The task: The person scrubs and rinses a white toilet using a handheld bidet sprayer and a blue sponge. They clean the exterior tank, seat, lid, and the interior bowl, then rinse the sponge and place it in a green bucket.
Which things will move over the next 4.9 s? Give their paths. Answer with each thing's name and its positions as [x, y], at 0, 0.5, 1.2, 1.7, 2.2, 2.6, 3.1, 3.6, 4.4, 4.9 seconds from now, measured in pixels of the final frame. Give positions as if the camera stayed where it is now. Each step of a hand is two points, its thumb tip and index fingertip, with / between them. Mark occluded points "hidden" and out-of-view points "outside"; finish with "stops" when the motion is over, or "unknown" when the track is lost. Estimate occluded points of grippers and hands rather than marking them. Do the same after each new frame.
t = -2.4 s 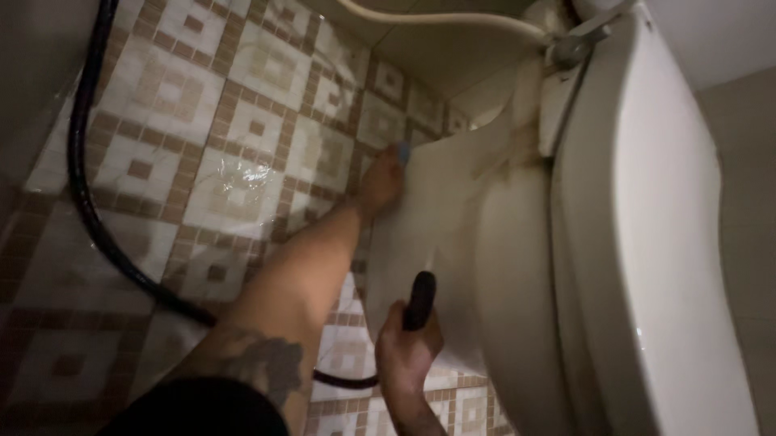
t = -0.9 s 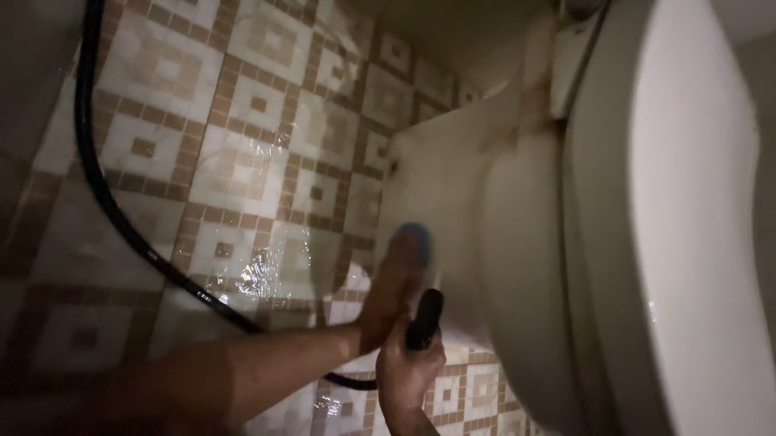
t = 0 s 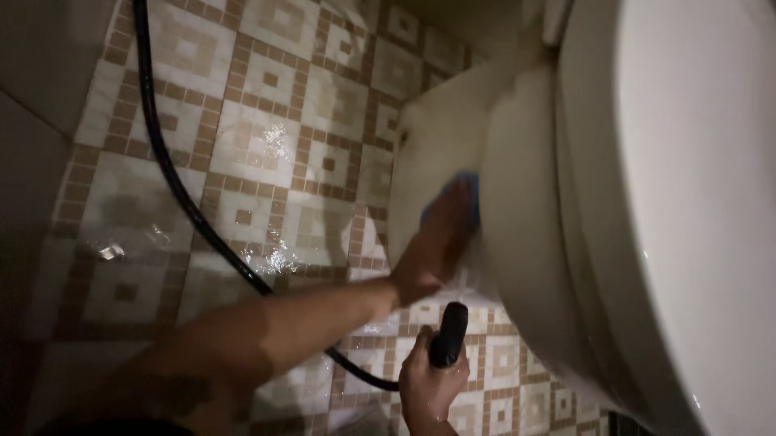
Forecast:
black bidet sprayer: [449, 337] [409, 361] [385, 345] [379, 349] [377, 352] [395, 364] [434, 379] [491, 404] [518, 249] [509, 226]
blue sponge: [458, 201] [371, 259] [374, 281] [383, 297] [356, 308] [407, 322] [425, 340] [435, 313] [494, 194] [474, 164]
left hand: [465, 246]/[465, 196] [382, 277]/[367, 250] [380, 286]/[368, 264] [373, 276]/[368, 267] [361, 320]/[361, 297] [396, 337]/[403, 310] [437, 404]/[422, 373] [486, 428]/[507, 386] [518, 280]/[493, 263] [517, 247]/[498, 226]
right hand: [424, 329]/[424, 339] [394, 356]/[394, 356] [366, 350]/[362, 353] [366, 351]/[362, 356] [365, 351]/[356, 353] [386, 360]/[373, 358] [447, 366]/[415, 356] [433, 301]/[439, 299] [510, 193]/[486, 191] [488, 172]/[477, 152]

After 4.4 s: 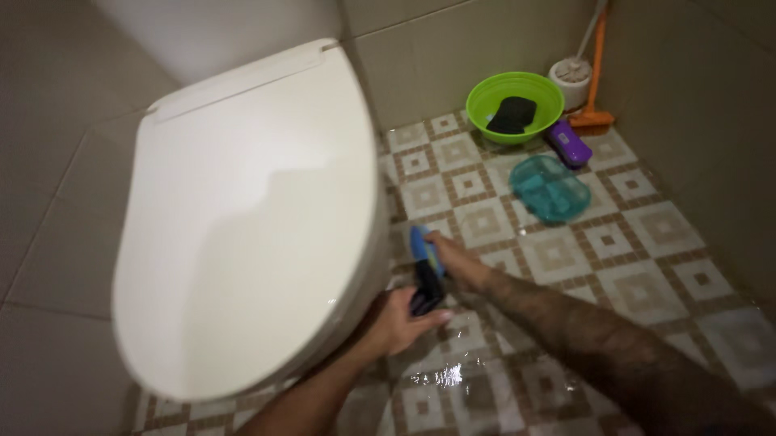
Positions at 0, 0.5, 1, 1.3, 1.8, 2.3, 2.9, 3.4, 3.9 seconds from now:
black bidet sprayer: [427, 288] [425, 270] [405, 271] [416, 271] [406, 302] [421, 275] [409, 285] [412, 274] [408, 318]
blue sponge: [423, 248] [378, 246] [346, 191] [361, 194] [378, 178] [361, 174] [376, 193] [357, 187] hidden
left hand: [447, 318]/[420, 317] [443, 283]/[425, 276] [425, 278]/[410, 282] [436, 276]/[418, 273] [422, 306]/[401, 295] [442, 289]/[418, 277] [424, 286]/[413, 300] [429, 281]/[417, 290] [423, 329]/[410, 320]
right hand: [430, 237]/[420, 251] [391, 242]/[387, 232] [351, 201]/[350, 182] [374, 205]/[355, 187] [381, 191]/[382, 161] [370, 181]/[358, 167] [371, 184]/[371, 173] [361, 199]/[357, 189] [364, 240]/[361, 221]

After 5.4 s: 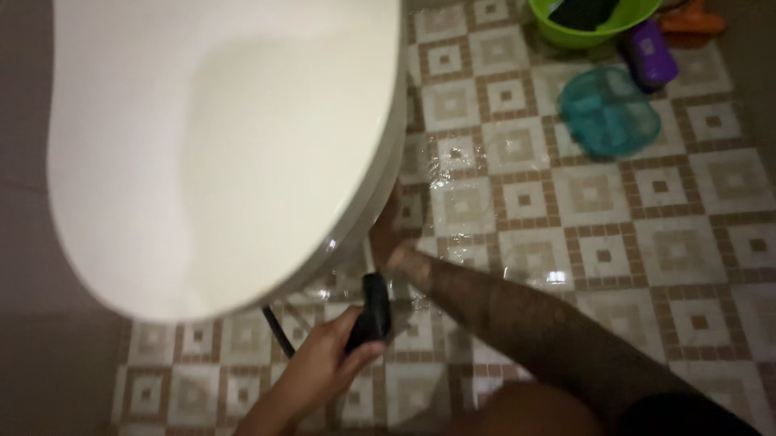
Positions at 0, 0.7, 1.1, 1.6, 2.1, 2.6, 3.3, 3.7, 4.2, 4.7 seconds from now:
black bidet sprayer: [372, 312] [346, 339] [380, 291] [37, 77] outside outside outside outside outside hidden
blue sponge: hidden hidden [445, 79] outside [122, 63] outside outside outside outside outside
left hand: [380, 340]/[370, 328] [352, 369]/[348, 349] [370, 362]/[368, 322] outside/[59, 183] outside outside outside outside outside unknown
right hand: [356, 202]/[354, 193] [359, 207]/[349, 210] [464, 53]/[443, 55] [178, 40]/outside [110, 96]/[120, 15] outside outside outside outside outside

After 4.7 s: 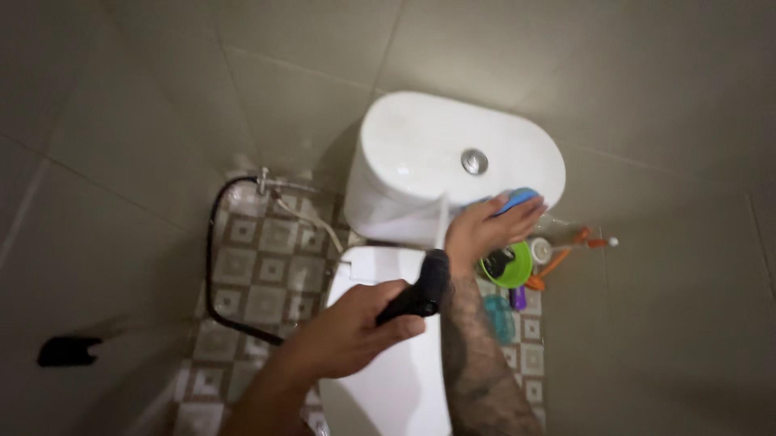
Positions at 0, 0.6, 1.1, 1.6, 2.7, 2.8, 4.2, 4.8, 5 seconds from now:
black bidet sprayer: [423, 291] [393, 287] [320, 287] [136, 301] hidden hidden hidden hidden hidden
blue sponge: [517, 201] [451, 131] [400, 164] [238, 284] [500, 390] [519, 393] [552, 329] hidden hidden
left hand: [423, 328]/[403, 326] [392, 318]/[385, 322] [326, 318]/[324, 319] [168, 324]/[162, 308] [212, 357]/[210, 365] [294, 369]/[294, 373] [513, 370]/[501, 370] [513, 329]/[507, 319] [508, 334]/[508, 318]
right hand: [503, 202]/[533, 194] [449, 143]/[450, 119] [375, 180]/[385, 140] [251, 257]/[243, 263] [506, 373]/[487, 375] [520, 378]/[503, 380] [558, 389]/[557, 398] [657, 351]/[651, 338] outside

